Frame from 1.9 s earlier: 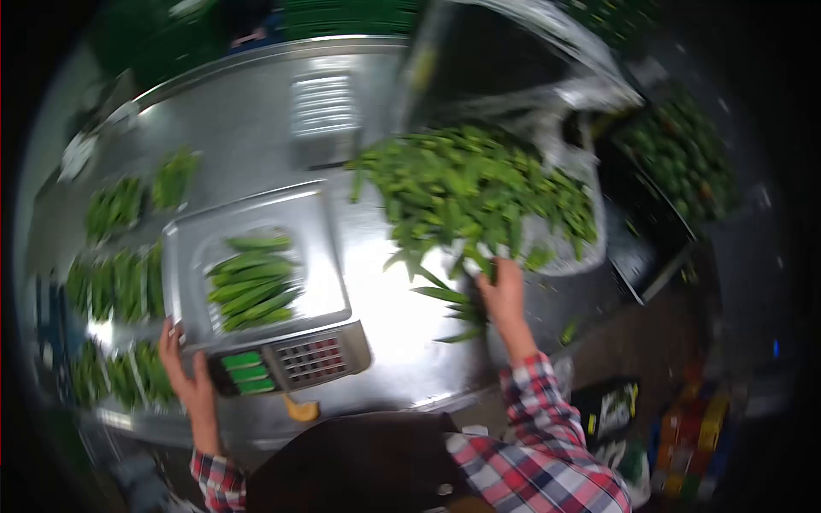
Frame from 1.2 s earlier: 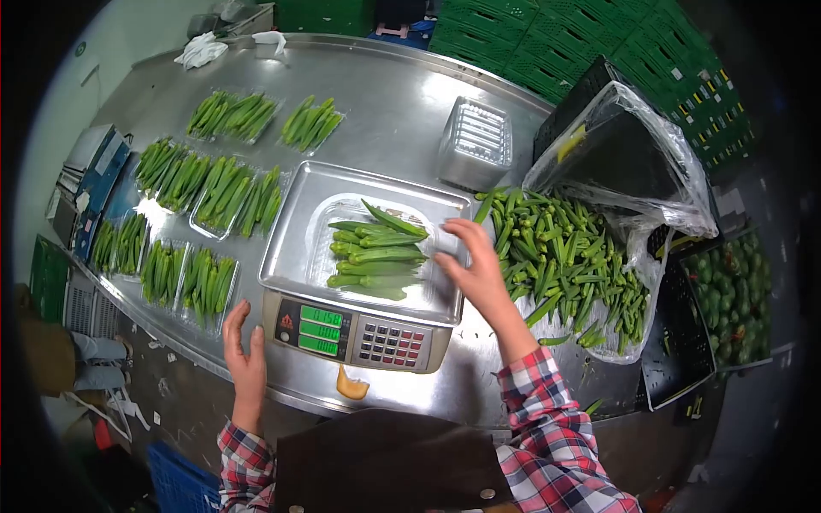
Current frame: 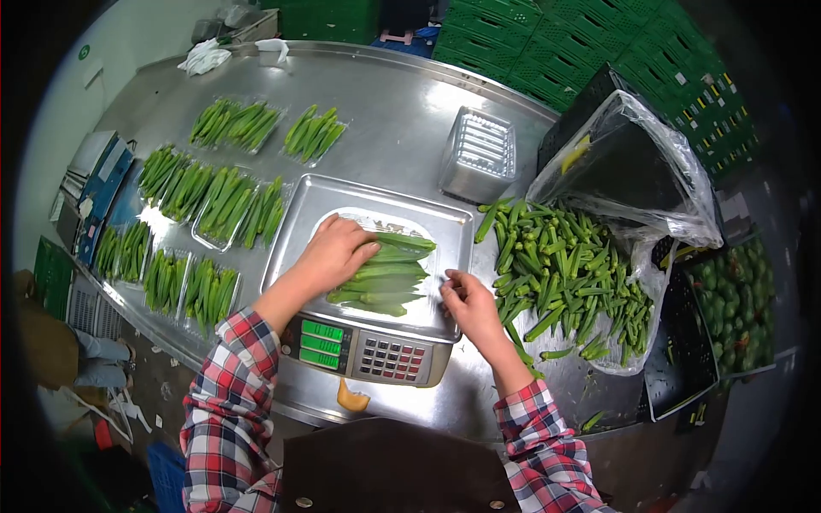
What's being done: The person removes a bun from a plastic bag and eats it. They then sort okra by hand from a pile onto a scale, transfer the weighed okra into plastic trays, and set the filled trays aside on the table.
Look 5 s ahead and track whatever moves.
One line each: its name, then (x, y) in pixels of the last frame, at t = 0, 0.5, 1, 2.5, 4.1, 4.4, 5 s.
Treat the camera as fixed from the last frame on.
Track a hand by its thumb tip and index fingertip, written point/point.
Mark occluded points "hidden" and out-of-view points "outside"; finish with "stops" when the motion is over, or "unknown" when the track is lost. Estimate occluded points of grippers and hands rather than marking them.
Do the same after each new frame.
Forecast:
clear plastic okra tray: (380, 269) (381, 270) (301, 264) (134, 281) stops
clear plastic okra tray: hidden hidden hidden hidden (488, 143) (485, 142) (485, 164)
left hand: (373, 249)/(370, 241) (318, 263)/(316, 235) (244, 294)/(216, 265) (189, 371)/(196, 373) unknown
right hand: (443, 289)/(448, 273) (439, 291)/(442, 292) (378, 265)/(370, 262) (400, 324)/(398, 321) (497, 195)/(499, 173) (497, 183)/(496, 177) (480, 228)/(478, 219)

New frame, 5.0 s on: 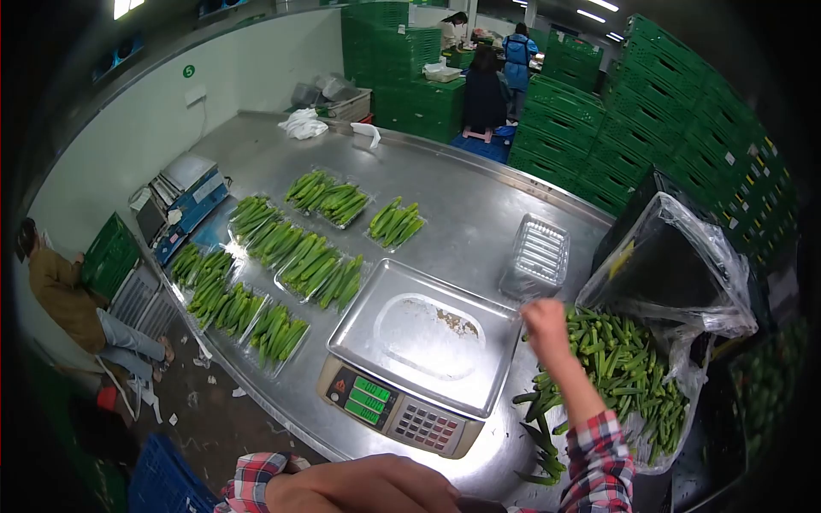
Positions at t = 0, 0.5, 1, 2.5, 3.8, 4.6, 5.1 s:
piece of yellow bun: hidden outside (421, 481) hidden hidden hidden (420, 471)
clear plastic okra tray: (534, 269) (421, 354) stops
handful of okra pods: hidden hidden hidden (535, 439) (523, 442) (529, 439) (511, 441)
left hand: outside outside (420, 485)/(420, 472) (546, 434)/(545, 425) (536, 432)/(539, 426) (535, 433)/(537, 420) (517, 434)/(518, 422)
right hand: (523, 324)/(522, 316) (479, 443)/(471, 423) (552, 453)/(555, 451) (615, 384)/(618, 383) (603, 365)/(615, 367) (568, 352)/(574, 343) (594, 346)/(596, 348)

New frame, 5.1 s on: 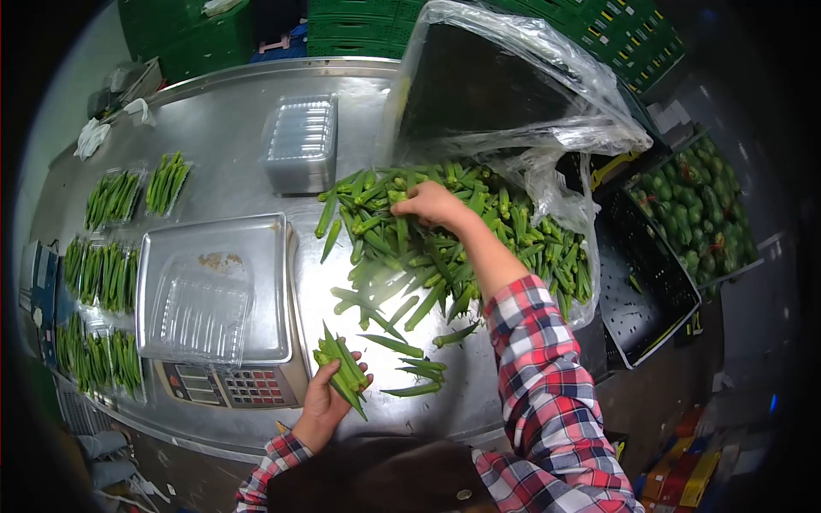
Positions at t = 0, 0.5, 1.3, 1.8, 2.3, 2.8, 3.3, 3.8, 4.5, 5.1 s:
handful of okra pods: (341, 369) (364, 376) (349, 393) (261, 400) (213, 328) (183, 336) (209, 334) (208, 326) (213, 326) (205, 328)
handful of okra pods: hidden hidden hidden (381, 239) (394, 261) (201, 293) (211, 286) stops
green okra pod: (398, 198) (642, 305) hidden hidden hidden hidden hidden hidden hidden hidden
left hand: (337, 362)/(343, 341) (362, 368)/(369, 351) (349, 394)/(359, 372) (265, 411)/(268, 367) (206, 353)/(209, 307) (176, 364)/(144, 303) (212, 358)/(199, 310) (205, 350)/(193, 308) (203, 343)/(196, 308) (172, 366)/(163, 342)
right hand: (395, 213)/(406, 214) (652, 308)/(647, 315) (400, 282)/(408, 267) (377, 258)/(391, 245) (394, 278)/(395, 271) (207, 320)/(207, 291) (262, 313)/(258, 297) (372, 260)/(376, 254) (598, 324)/(603, 321) (409, 276)/(416, 266)

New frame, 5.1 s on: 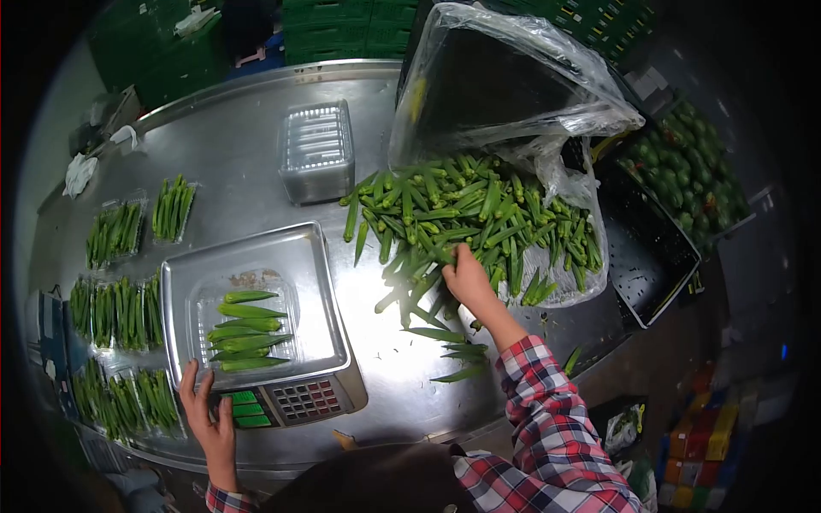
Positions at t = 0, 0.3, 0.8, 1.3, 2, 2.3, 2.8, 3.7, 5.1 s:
left hand: (225, 397)/(211, 373) (249, 396)/(241, 376) (221, 403)/(217, 388) (199, 415)/(197, 404) (191, 425)/(191, 414) (183, 419)/(182, 409) (184, 421)/(182, 409) (189, 413)/(193, 401) (187, 442)/(188, 430)
right hand: (445, 266)/(449, 257) (415, 272)/(411, 261) (414, 307)/(403, 300) (392, 294)/(387, 262) (382, 214)/(393, 204) (411, 205)/(426, 202) (270, 275)/(267, 260) (450, 266)/(441, 251) (332, 348)/(328, 329)

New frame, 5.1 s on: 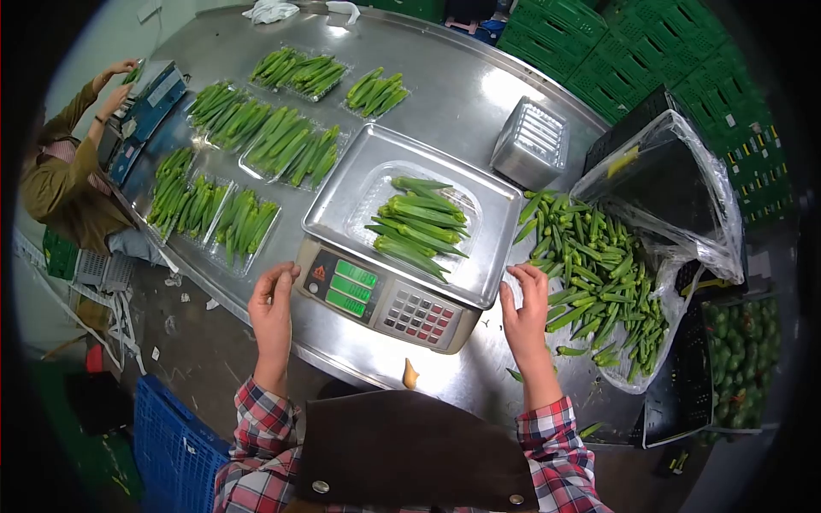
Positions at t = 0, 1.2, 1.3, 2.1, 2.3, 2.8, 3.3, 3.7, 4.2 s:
clear plastic okra tray: (418, 227) (417, 224) (417, 223) (201, 245) (189, 250) (193, 241) stops
clear plastic okra tray: hidden hidden hidden (495, 116) (495, 116) (529, 125) (435, 173) (406, 221) (406, 221)
left hand: (284, 276)/(291, 267) (366, 207)/(359, 185) (363, 205)/(363, 180) (191, 292)/(183, 270) (185, 295)/(176, 278) (178, 304)/(171, 305) (245, 269)/(230, 245) (403, 331)/(416, 314) (527, 357)/(530, 352)
right hand: (503, 287)/(512, 270) (473, 258)/(475, 259) (468, 260)/(470, 263) (368, 192)/(366, 186) (483, 141)/(483, 143) (538, 161)/(538, 157) (471, 228)/(467, 220) (549, 325)/(550, 314) (545, 356)/(546, 352)

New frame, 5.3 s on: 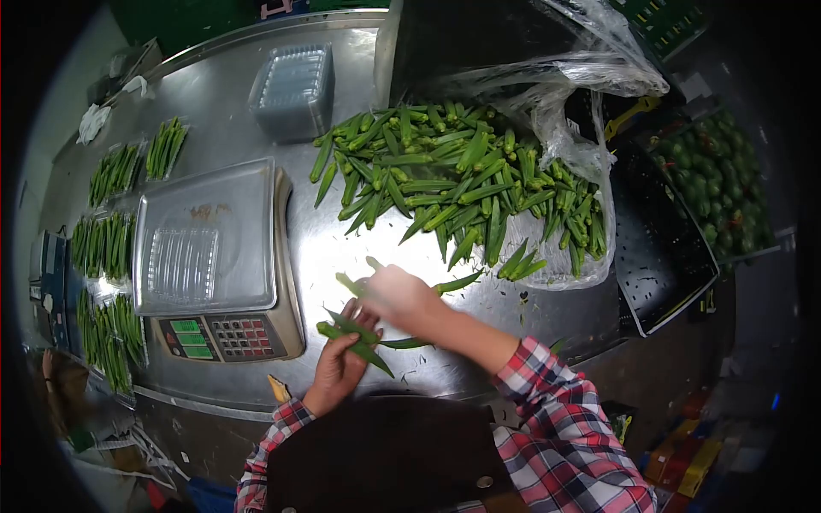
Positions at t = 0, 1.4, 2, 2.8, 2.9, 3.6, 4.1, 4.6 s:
piece of yellow bun: (278, 389) (278, 389) (278, 389) (283, 390) (287, 391) outside hidden hidden
handful of okra pods: (353, 340) (218, 312) (172, 273) stops
small bunch of okra pods: hidden hidden (422, 317) (422, 317) (422, 317) (474, 333) (417, 322) (323, 378)
left hand: (354, 332)/(358, 306) (232, 342)/(221, 290) (158, 301)/(143, 256) (276, 395)/(270, 385) (279, 397)/(278, 383) (276, 506)/(284, 498) outside (320, 355)/(328, 364)
right hand: (366, 301)/(365, 283) (372, 323)/(366, 321) (294, 373)/(302, 371) (358, 372)/(360, 368) (397, 350)/(399, 346) (480, 346)/(488, 335) (424, 331)/(425, 318) (364, 378)/(367, 361)

